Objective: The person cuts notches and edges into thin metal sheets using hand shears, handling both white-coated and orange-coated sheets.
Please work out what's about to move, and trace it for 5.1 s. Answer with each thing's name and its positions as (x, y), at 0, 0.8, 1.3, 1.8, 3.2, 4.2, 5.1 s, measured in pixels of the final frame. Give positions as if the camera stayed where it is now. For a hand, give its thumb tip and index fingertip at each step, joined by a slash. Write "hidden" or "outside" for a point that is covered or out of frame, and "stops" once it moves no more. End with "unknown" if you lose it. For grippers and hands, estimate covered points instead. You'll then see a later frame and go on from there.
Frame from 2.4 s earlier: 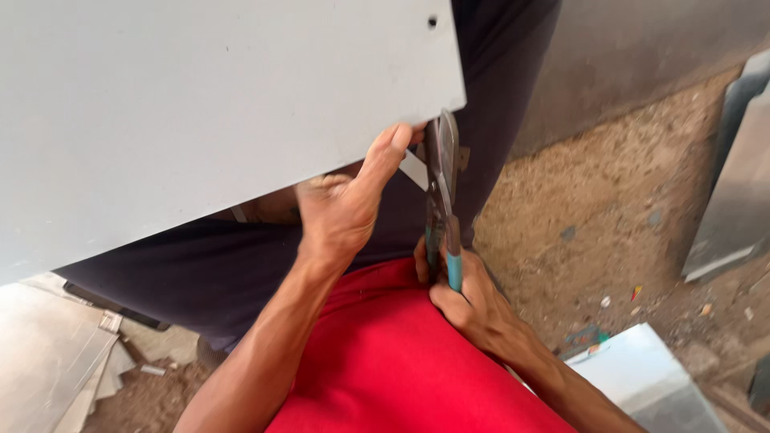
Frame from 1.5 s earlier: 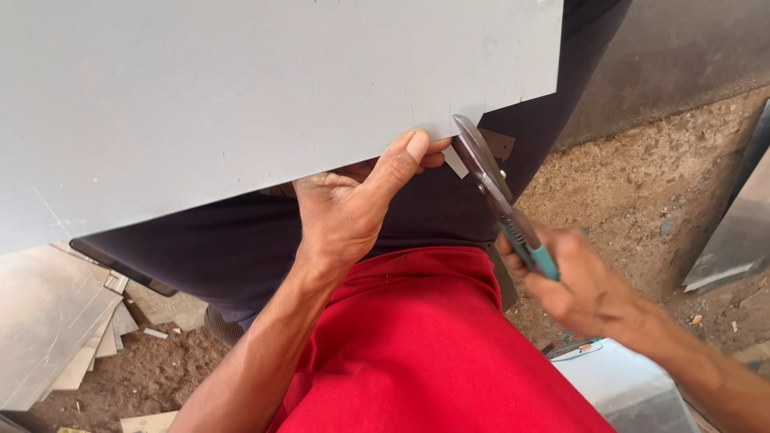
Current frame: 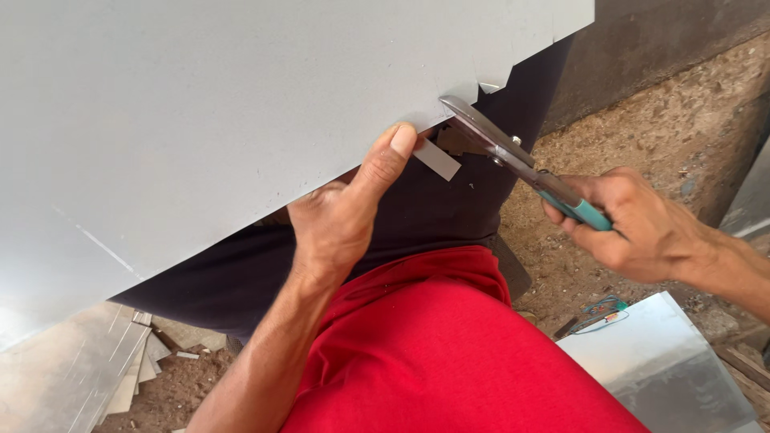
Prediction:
white-coated metal sheet: (229, 108) (184, 118) (156, 130) (146, 112) (115, 170) (155, 163) (108, 150)
teal-handled metal shears: (520, 162) (514, 158) (480, 200) (475, 198) (530, 252) (467, 188) (488, 144)
left hand: (403, 146)/(404, 128) (432, 115)/(420, 113) (475, 149)/(454, 131) (497, 126)/(491, 85) (111, 286)/(134, 276) (254, 229)/(257, 202) (361, 109)/(361, 111)
right hand: (580, 237)/(576, 231) (541, 243)/(550, 232) (489, 282)/(479, 277) (484, 280)/(477, 274) (499, 288)/(493, 274) (529, 248)/(534, 239) (511, 222)/(523, 219)

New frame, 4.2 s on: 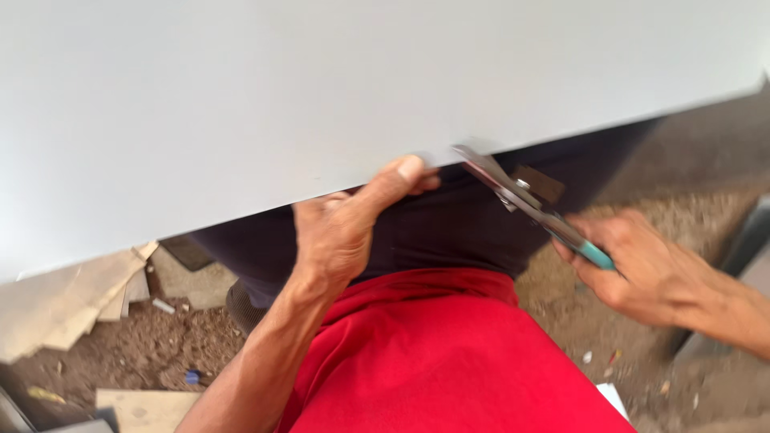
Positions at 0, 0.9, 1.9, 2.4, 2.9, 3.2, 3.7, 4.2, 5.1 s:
white-coated metal sheet: (349, 90) (321, 67) (221, 183) (193, 216) (193, 206) (204, 182) (214, 168) (193, 188) (305, 142)
teal-handled metal shears: (529, 204) (552, 174) (513, 223) (417, 242) (440, 216) (445, 192) (432, 198) (483, 154) (482, 278)
small brown notched marking gauge: (538, 184) (538, 184) (538, 184) (538, 184) (538, 184) (538, 184) (538, 184) (548, 178) (571, 164)
left hand: (408, 169)/(409, 150) (526, 99)/(509, 105) (113, 318)/(120, 297) (256, 271)/(280, 247) (264, 262)/(288, 239) (268, 238)/(276, 223) (386, 180)/(389, 155) (390, 115)/(404, 125) (332, 254)/(330, 272)
right hand: (578, 263)/(580, 259) (555, 244)/(564, 244) (505, 264)/(488, 258) (499, 297)/(455, 267) (529, 259)/(504, 240) (545, 225)/(538, 220) (435, 300)/(424, 275) (536, 214)/(548, 193) (558, 185)/(574, 148)

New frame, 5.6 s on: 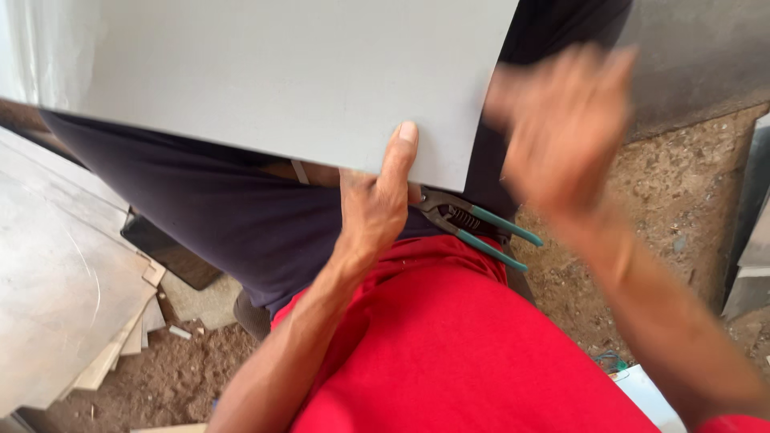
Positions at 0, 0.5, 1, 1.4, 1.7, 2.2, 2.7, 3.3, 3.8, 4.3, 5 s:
white-coated metal sheet: (277, 72) (272, 51) (282, 63) (264, 47) (290, 55) (392, 35) (428, 46) (414, 57) (326, 62) (289, 91) (272, 110)
teal-handled metal shears: (463, 219) (463, 219) (463, 219) (463, 219) (463, 219) (537, 272) (583, 195) (560, 189) (439, 239) (408, 229) (356, 227)
small brown notched marking gauge: (494, 106) (473, 202) (521, 73) (500, 106) (486, 128) stops
left hand: (408, 132)/(418, 154) (413, 137)/(419, 167) (419, 145)/(422, 178) (408, 137)/(411, 165) (355, 119)/(340, 113) (533, 124)/(520, 122) (553, 127)/(548, 131) (543, 119)/(542, 120) (267, 184)/(245, 169) (313, 222)/(317, 224) (357, 236)/(359, 237)
right hand: (510, 80)/(502, 77) (498, 188)/(486, 179) (521, 63)/(516, 51) (512, 113)/(487, 110) (517, 228)/(522, 194) (530, 300)/(524, 270) (555, 291)/(527, 250) (540, 287)/(520, 271) (493, 279)/(470, 245) (500, 272)/(484, 251) (473, 271)/(454, 248)

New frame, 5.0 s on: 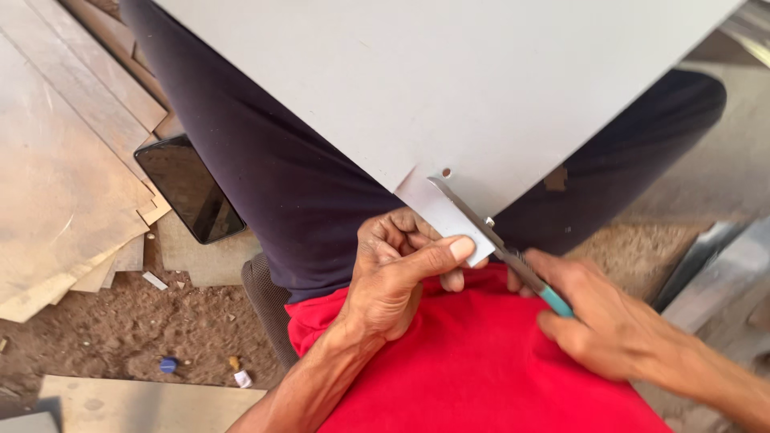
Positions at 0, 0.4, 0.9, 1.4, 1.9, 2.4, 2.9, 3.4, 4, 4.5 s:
white-coated metal sheet: (445, 78) (431, 54) (450, 38) (447, 21) (416, 42) (466, 32) (548, 81) (548, 77) (486, 26) (461, 50)
teal-handled metal shears: (499, 244) (501, 239) (569, 249) (509, 192) (497, 161) (551, 221) (551, 257) (537, 253) (527, 249) (517, 224)
white and orange metal offcut strip: (445, 220) (436, 229) (451, 196) hidden hidden hidden hidden hidden hidden hidden
left hand: (460, 246)/(454, 245) (467, 260)/(460, 251) (440, 217)/(445, 201) (354, 188)/(353, 138) (340, 196)/(335, 144) (511, 170)/(497, 148) (628, 201)/(619, 194) (612, 205)/(600, 199) (550, 188)/(544, 178) (484, 174)/(474, 153)
right hand: (543, 315)/(524, 284) (550, 299)/(547, 288) (562, 284)/(560, 284) (557, 263)/(518, 227) (561, 210)/(554, 196) (547, 286)/(524, 259) (528, 318)/(519, 267) (522, 300)/(514, 279) (536, 290)/(530, 284) (558, 278)/(541, 260)

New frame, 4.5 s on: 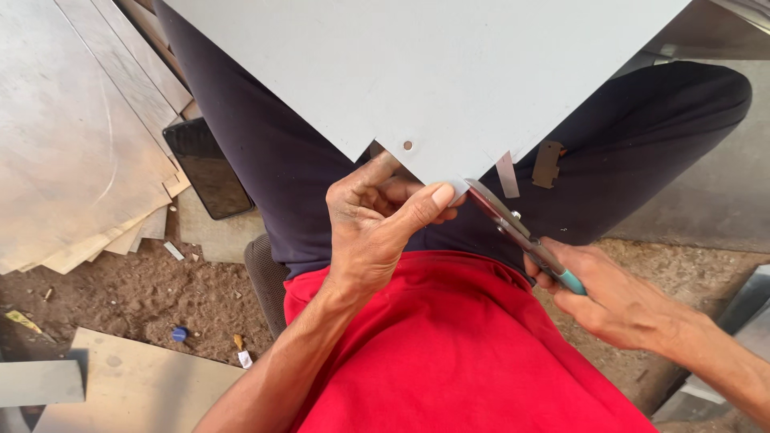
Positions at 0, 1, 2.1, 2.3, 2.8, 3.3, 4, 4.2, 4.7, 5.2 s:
white-coated metal sheet: (421, 66) outside hidden hidden hidden hidden hidden hidden hidden hidden
teal-handled metal shears: (520, 235) (490, 264) stops
small brown notched marking gauge: (549, 164) (549, 164) (549, 164) (549, 164) (549, 164) (549, 164) (549, 164) (594, 185) (753, 260) outside
left hand: (444, 190)/(440, 168) (447, 212)/(449, 166) (315, 20)/outside (308, 20)/outside (492, 57)/(513, 28) (622, 116)/(643, 86) (578, 106)/(685, 74) (597, 168)/(680, 116) (608, 192)/(744, 183) (613, 190)/(737, 178)
right hand: (551, 295)/(538, 275) (545, 150)/(529, 128) unknown

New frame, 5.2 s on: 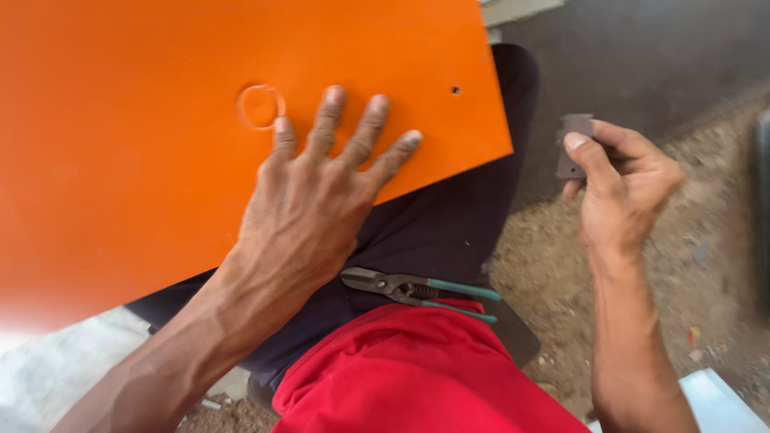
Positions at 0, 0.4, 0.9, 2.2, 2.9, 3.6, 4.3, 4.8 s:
teal-handled metal shears: (409, 290) (409, 290) (409, 290) (482, 273) (375, 244) (387, 213) (415, 271) (409, 266)
orange-coated metal sheet: (223, 126) (219, 94) (221, 102) outside outside outside (171, 189) (168, 201)
small brown notched marking gauge: (575, 144) (508, 157) (408, 200) (448, 192) stops
left hand: (336, 202)/(402, 138) (348, 192)/(408, 129) (352, 191)/(410, 123) (151, 389)/(146, 373) (210, 363)/(217, 347) (170, 339)/(178, 330) (320, 219)/(328, 209) (313, 229)/(317, 222)
right hand: (566, 138)/(567, 125) (505, 154)/(511, 139) (459, 187)/(468, 174) (499, 322)/(496, 313) (427, 303)/(383, 277) (441, 245)/(437, 237) (400, 342)/(377, 288) (388, 327)/(375, 306)

